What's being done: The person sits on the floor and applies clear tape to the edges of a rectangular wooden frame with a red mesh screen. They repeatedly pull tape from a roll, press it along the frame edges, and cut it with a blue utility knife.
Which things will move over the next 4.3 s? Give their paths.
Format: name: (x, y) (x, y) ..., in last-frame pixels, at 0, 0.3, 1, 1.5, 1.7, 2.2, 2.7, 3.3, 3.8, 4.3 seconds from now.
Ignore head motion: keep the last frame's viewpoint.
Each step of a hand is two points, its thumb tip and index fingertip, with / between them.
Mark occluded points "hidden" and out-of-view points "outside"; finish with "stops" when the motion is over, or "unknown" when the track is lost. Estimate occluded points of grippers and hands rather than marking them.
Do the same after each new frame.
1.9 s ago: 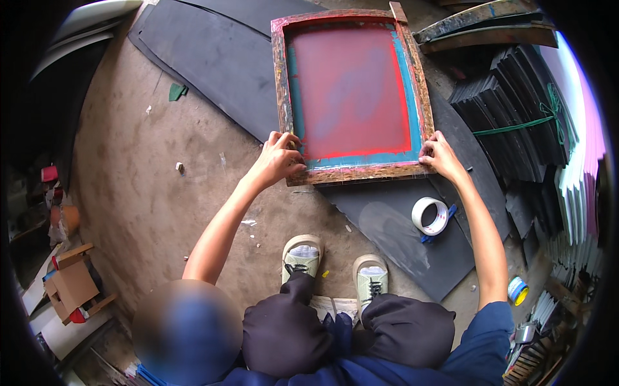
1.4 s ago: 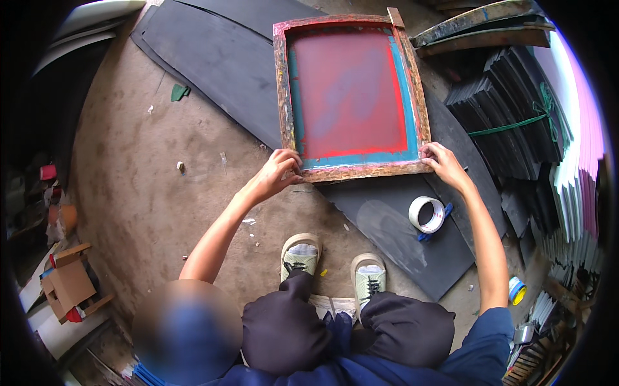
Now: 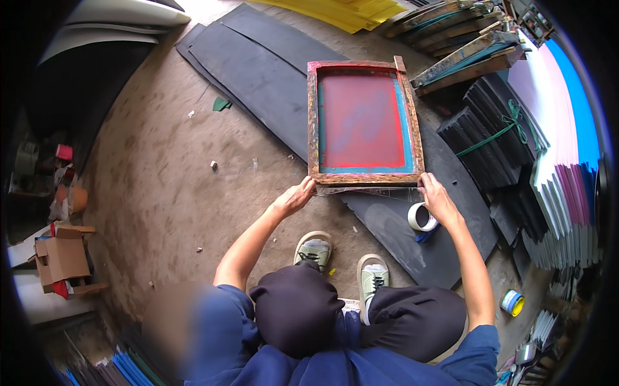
strip of clear tape: (368, 191) (366, 188) (366, 182) (329, 178) (323, 179) (335, 188) (365, 168) (399, 138) (382, 163) (358, 125)
left hand: (312, 195)/(315, 184) (306, 181)/(303, 163) (312, 184)/(309, 171) (315, 180)/(309, 169) (318, 178)/(311, 168) (319, 179)/(310, 168) (303, 119)/(303, 113) (409, 108)/(401, 85) (390, 119)/(380, 105) (353, 81)/(337, 65)
right hand: (422, 189)/(423, 183) (425, 186)/(427, 181) (421, 163)/(421, 165) (332, 169)/(336, 159) (327, 176)/(329, 169) (342, 187)/(340, 182) (383, 131)/(389, 126) (414, 111)/(417, 101) (420, 109)/(414, 90) (352, 165)/(352, 140)

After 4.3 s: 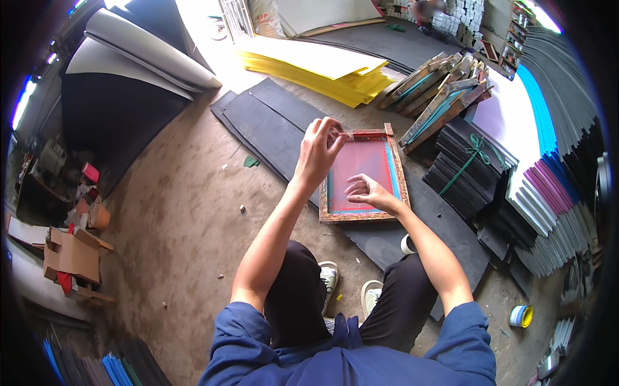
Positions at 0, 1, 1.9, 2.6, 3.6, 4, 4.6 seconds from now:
strip of clear tape: (351, 164) (345, 147) (361, 169) (361, 206) (364, 217) stops
left hand: (345, 136)/(337, 128) (287, 137)/(284, 134) (310, 161)/(310, 166) (326, 200)/(321, 207) (325, 211)/(326, 211) stops
right hand: (350, 195)/(350, 181) (407, 155)/(408, 152) (414, 166)/(415, 168) (402, 203)/(404, 203) (402, 207)/(402, 209) (400, 211)/(400, 212) (400, 214)/(399, 214)

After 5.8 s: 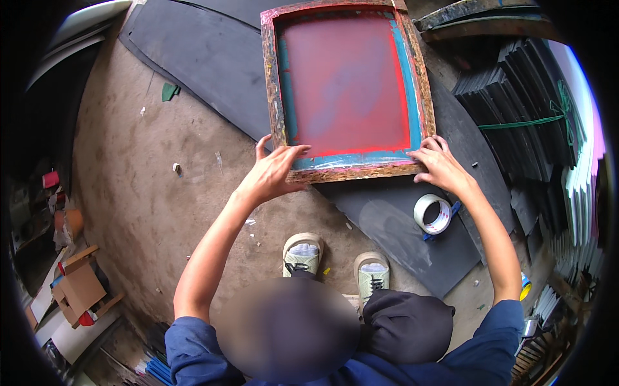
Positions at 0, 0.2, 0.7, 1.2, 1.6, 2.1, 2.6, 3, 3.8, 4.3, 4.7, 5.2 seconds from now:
left hand: (301, 183)/(306, 144) (296, 191)/(319, 147) (294, 187)/(311, 146) (287, 173)/(291, 156) (289, 174)/(291, 167) (284, 187)/(300, 176) (284, 196)/(299, 176) (277, 198)/(296, 179) (288, 184)/(301, 166) (299, 182)/(309, 163) (308, 182)/(316, 154) (316, 181)/(326, 159)
right hand: (420, 178)/(411, 153) (423, 173)/(413, 156) (427, 164)/(419, 156) (430, 165)/(427, 152) (429, 165)/(428, 159) (429, 171)/(425, 166) (346, 182)/(334, 157) (351, 201)/(339, 174) (427, 172)/(427, 151) (425, 171)/(408, 152) (409, 175)/(400, 151) (356, 176)/(348, 160)

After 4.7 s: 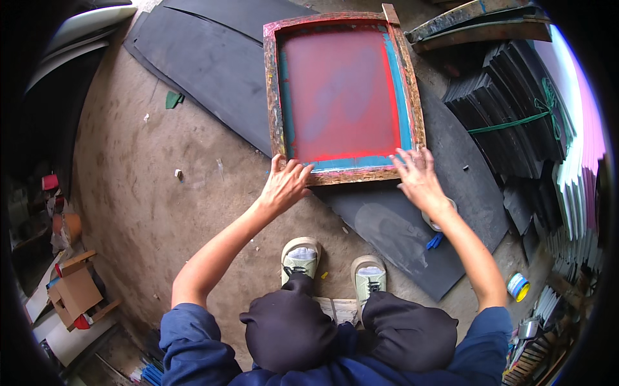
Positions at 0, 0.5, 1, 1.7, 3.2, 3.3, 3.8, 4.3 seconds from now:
wooden frame with red mesh screen: (342, 96) (342, 96) (353, 92) outside (345, 100) (340, 99) stops
roll of clear tape: (440, 214) (440, 214) (440, 214) (440, 214) (440, 214) (440, 214) (443, 214) (489, 268)
left hand: (309, 186)/(317, 160) (316, 186)/(326, 165) (298, 146)/(274, 140) (247, 120)/(219, 128) (281, 160)/(257, 137) (311, 160)/(306, 132) (420, 222)/(432, 217) (459, 227)/(470, 224)
right hand: (405, 180)/(396, 157) (355, 181)/(347, 166) (366, 178)/(356, 160) (291, 97)/(365, 89) (441, 145)/(445, 128) (459, 160)/(459, 144) (455, 229)/(456, 218) (467, 264)/(496, 226)

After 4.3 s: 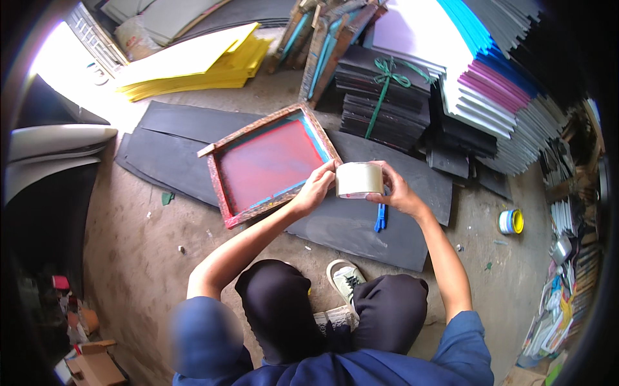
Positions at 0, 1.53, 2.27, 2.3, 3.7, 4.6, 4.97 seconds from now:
roll of clear tape: (359, 180) (260, 184) (266, 171) (267, 171) (229, 218) (217, 221) (219, 219)
left hand: (336, 179)/(345, 174) (255, 177)/(249, 168) (280, 191)/(268, 172) (278, 189)/(266, 171) (230, 205)/(224, 209) (210, 210)/(209, 220) (213, 209)/(210, 219)
right hand: (368, 200)/(368, 165) (277, 176)/(273, 153) (272, 150)/(272, 147) (273, 149)/(274, 145) (348, 138)/(352, 138) (342, 173)/(345, 171) (346, 172)/(354, 163)

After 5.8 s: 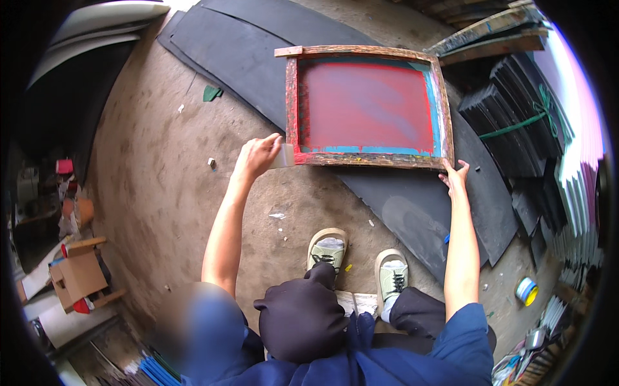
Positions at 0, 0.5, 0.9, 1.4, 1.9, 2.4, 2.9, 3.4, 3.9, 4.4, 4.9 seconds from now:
wooden frame with red mesh screen: (368, 106) (371, 105) (368, 105) (368, 104) (369, 107) (380, 109) (370, 106) (378, 109) stops
roll of clear tape: (281, 155) (286, 160) (275, 168) (287, 165) (293, 171) (310, 178) (300, 177) (304, 177) stops
blue utility knife: (447, 238) (447, 238) (447, 238) (447, 238) (447, 238) (447, 238) (465, 212) (349, 170) (330, 175) (336, 203) (338, 152)
left hand: (279, 138)/(275, 142) (286, 139)/(282, 150) (283, 148)/(276, 156) (301, 159)/(281, 158) (316, 166)/(300, 158) (328, 168)/(304, 152) (319, 164)/(302, 151) (322, 166)/(304, 152) (327, 166)/(311, 153) (327, 165)/(311, 153) (315, 171)/(302, 174)
right hand: (443, 159)/(456, 160) (453, 150)/(460, 146) (452, 151)/(460, 147) (454, 152)/(469, 150) (459, 150)/(471, 151) (463, 170)/(475, 166) (450, 217)/(466, 211) (346, 177)/(356, 171) (332, 184)/(340, 181) (340, 208)/(347, 204) (333, 166)/(346, 156)

